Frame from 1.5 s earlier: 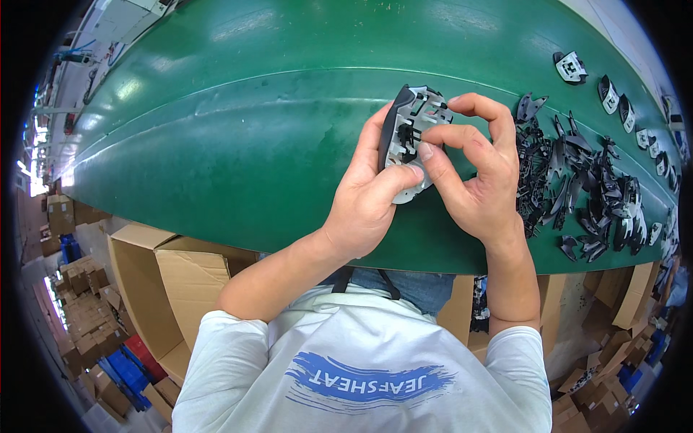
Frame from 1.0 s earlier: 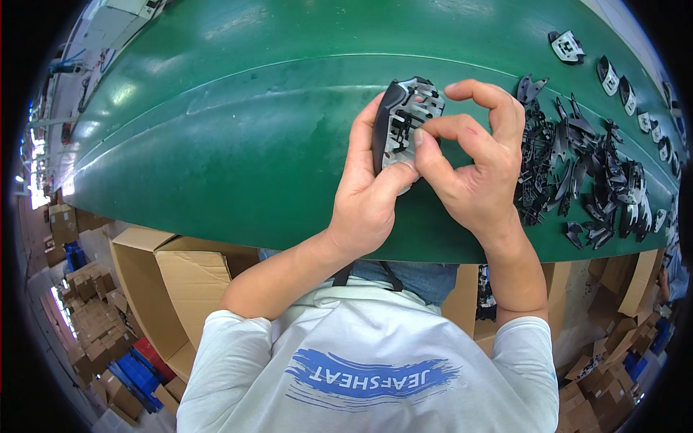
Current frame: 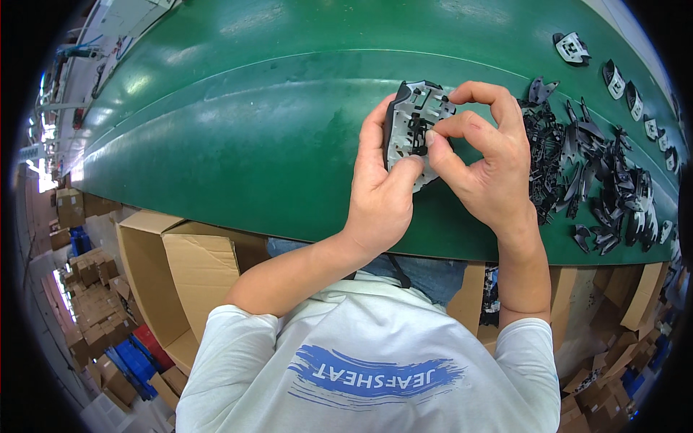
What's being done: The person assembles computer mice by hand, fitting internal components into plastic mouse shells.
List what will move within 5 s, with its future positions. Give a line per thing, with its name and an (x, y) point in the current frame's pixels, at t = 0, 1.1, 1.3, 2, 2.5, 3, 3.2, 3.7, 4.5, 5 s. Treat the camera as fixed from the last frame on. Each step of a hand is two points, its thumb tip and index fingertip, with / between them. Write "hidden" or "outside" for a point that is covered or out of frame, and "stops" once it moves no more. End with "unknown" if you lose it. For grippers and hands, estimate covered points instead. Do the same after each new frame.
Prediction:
grey and black mouse shell: (415, 133) (415, 133) (421, 131) (414, 140) (413, 136) (418, 142) (420, 137) (423, 150) (365, 177) (129, 250)
small black plastic bracket: (418, 132) (413, 133) (422, 135) (410, 137) (409, 139) (411, 144) (412, 139) (418, 148) (366, 168) (128, 251)
left hand: (416, 156)/(400, 97) (410, 155)/(399, 104) (418, 159)/(405, 103) (403, 160)/(399, 108) (391, 154)/(387, 96) (394, 162)/(395, 101) (393, 156)/(397, 97) (400, 173)/(401, 103) (309, 142)/(374, 144) (119, 256)/(127, 240)
right hand: (439, 140)/(447, 134) (431, 145)/(440, 139) (436, 142)/(444, 138) (424, 157)/(427, 80) (417, 157)/(420, 85) (421, 159)/(423, 91) (422, 155)/(425, 83) (435, 166)/(427, 80) (457, 139)/(450, 81) (508, 152)/(517, 135)

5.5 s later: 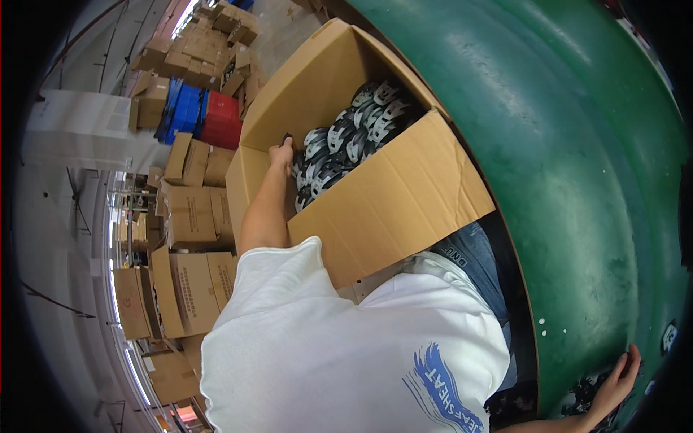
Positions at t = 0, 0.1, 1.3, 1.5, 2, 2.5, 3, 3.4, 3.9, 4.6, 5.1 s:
grey and black mouse shell: (287, 142) (301, 147) hidden hidden hidden hidden hidden hidden hidden hidden hidden
grey and black mouse shell: hidden hidden hidden hidden (666, 262) (632, 279) (624, 298) (610, 329) (613, 333) (617, 327) (617, 319)
small black plastic bracket: hidden hidden (613, 350) (619, 354) (617, 349) (610, 332) (606, 341) (617, 337) (619, 334) (622, 330) (620, 321)
right hand: (625, 356)/(631, 347) (630, 363)/(637, 353) (609, 341)/(622, 333) (619, 342)/(630, 334) (612, 352)/(623, 348) (613, 345)/(624, 337) (610, 344)/(619, 337) (617, 343)/(629, 340) (617, 342)/(632, 335) (610, 348)/(645, 331) (610, 335)/(645, 322)

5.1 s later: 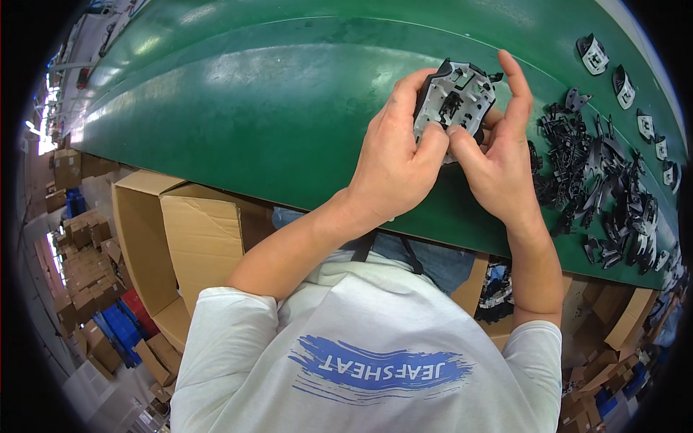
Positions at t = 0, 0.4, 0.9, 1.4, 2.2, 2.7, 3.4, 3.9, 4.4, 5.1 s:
grey and black mouse shell: (453, 108) (452, 118) (462, 122) (447, 133) (122, 207) (170, 233) hidden hidden hidden hidden
small black plastic bracket: (450, 107) (450, 116) (456, 116) (443, 130) (119, 206) hidden hidden hidden hidden hidden
grey and black mouse shell: (592, 54) (592, 54) (592, 54) (592, 54) (592, 54) (592, 54) (592, 54) (565, 26) (414, 96) (440, 154)
small black plastic bracket: (494, 77) (494, 77) (494, 77) (494, 77) (495, 82) (534, 93) (473, 97) (477, 108) (482, 125) (450, 152)
left hand: (434, 125)/(432, 75) (434, 130)/(428, 75) (446, 136)/(438, 77) (404, 104)/(437, 94) (106, 224)/(113, 195) (172, 236)/(163, 240) (201, 65)/(202, 46) (573, 49)/(559, 13) (376, 64)/(425, 67) (435, 116)/(458, 121)
right hand: (460, 130)/(489, 64) (456, 136)/(473, 67) (467, 136)/(476, 58) (467, 155)/(462, 69) (494, 89)/(496, 73) (511, 87)/(515, 82) (477, 110)/(471, 89) (472, 123)/(463, 103) (485, 136)/(487, 112) (474, 161)/(474, 152)

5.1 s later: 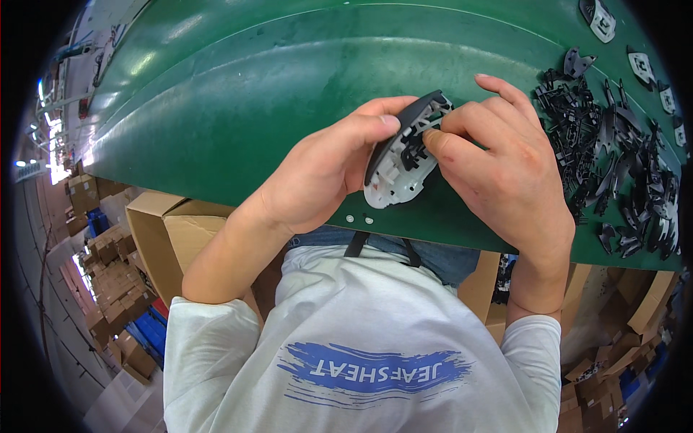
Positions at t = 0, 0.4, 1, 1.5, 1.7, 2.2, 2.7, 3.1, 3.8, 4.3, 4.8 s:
grey and black mouse shell: (404, 152) (417, 156) (410, 152) (402, 143) (399, 141) (405, 142) (405, 155) (402, 133) (417, 124) (413, 125) (387, 170)
small black plastic bracket: (414, 148) (423, 159) (410, 152) (405, 137) (398, 144) (403, 144) (405, 163) (396, 133) (412, 127) (408, 126) (381, 167)
left hand: (386, 110)/(427, 107) (402, 111)/(443, 134) (416, 171)/(423, 117) (405, 169)/(408, 105) (399, 170)/(405, 107) (408, 170)/(406, 105) (405, 186)/(406, 114) (386, 160)/(387, 95) (399, 143)/(395, 85) (399, 144)/(391, 88) (344, 131)/(402, 114)
right hand: (452, 151)/(446, 144) (453, 156)/(448, 144) (443, 157)/(441, 140) (438, 148)/(433, 129) (435, 150)/(427, 133) (434, 150)/(435, 138) (430, 157)/(427, 146) (430, 156)/(429, 65) (436, 143)/(445, 43) (432, 146)/(426, 43) (419, 169)/(416, 59)

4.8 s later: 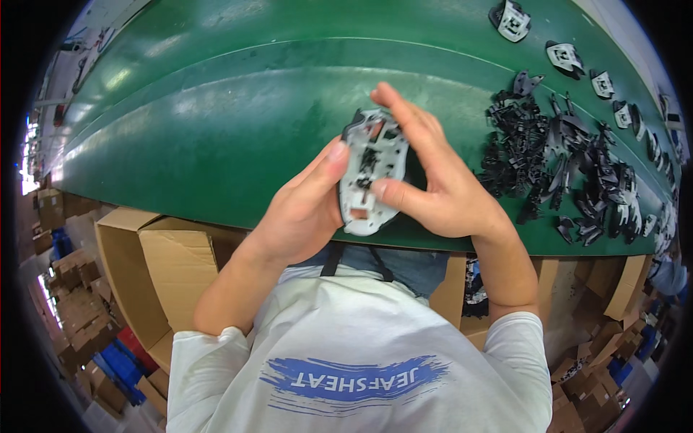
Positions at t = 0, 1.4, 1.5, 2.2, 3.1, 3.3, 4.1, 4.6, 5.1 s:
grey and black mouse shell: (510, 21) (510, 21) (510, 21) (519, 24) (441, 5) (447, 4) (434, 81) (441, 94) (437, 93)
small black plastic bracket: hidden (472, 129) (473, 126) (448, 142) (478, 50) (478, 21) (432, 62) (424, 67) (422, 68)
left hand: (335, 140)/(378, 130) (145, 240)/(134, 239) (138, 238)/(129, 237) (515, 28)/outside outside outside (386, 38)/(430, 35) (402, 54)/(435, 53) (399, 49)/(437, 47)
right hand: (394, 175)/(395, 83) (483, 131)/(478, 122) (483, 128)/(479, 119) (449, 143)/(447, 134) (480, 53)/(470, 37) (490, 33)/(481, 18) (448, 67)/(450, 51) (438, 70)/(442, 58) (439, 72)/(443, 62)

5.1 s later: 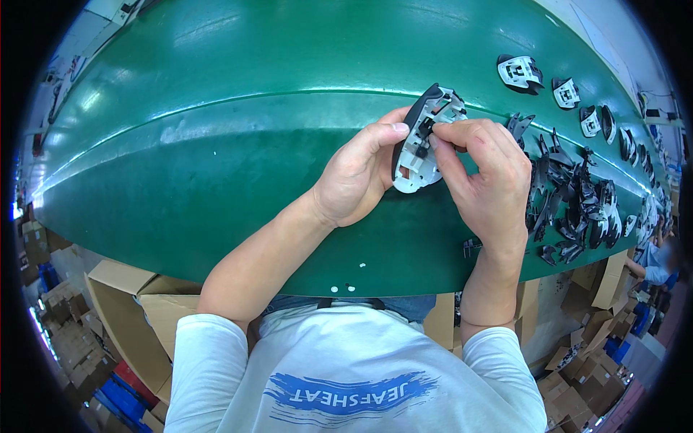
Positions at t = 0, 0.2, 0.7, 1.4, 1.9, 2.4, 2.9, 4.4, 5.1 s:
grey and black mouse shell: (426, 139) (427, 138) (417, 133) (417, 133) (415, 136) (409, 140) (416, 141) (167, 321) hidden
small black plastic bracket: (423, 137) (424, 137) (419, 134) (416, 136) (414, 132) (409, 135) (415, 130) hidden hidden
small black plastic bracket: hidden hidden hidden hidden hidden hidden hidden (466, 146) (412, 180)
left hand: (401, 120)/(436, 107) (411, 126)/(438, 112) (413, 161)/(420, 105) (417, 168)/(419, 102) (403, 155)/(412, 99) (392, 149)/(396, 98) (395, 143)/(403, 87) (169, 323)/(158, 322) (126, 189)/(121, 167)
right hand: (440, 140)/(446, 134) (439, 142)/(443, 136) (436, 143)/(441, 126) (436, 141)/(442, 136) (424, 146)/(444, 83) (414, 153)/(429, 89) (418, 147)/(435, 75) (455, 143)/(453, 129) (411, 180)/(418, 166)

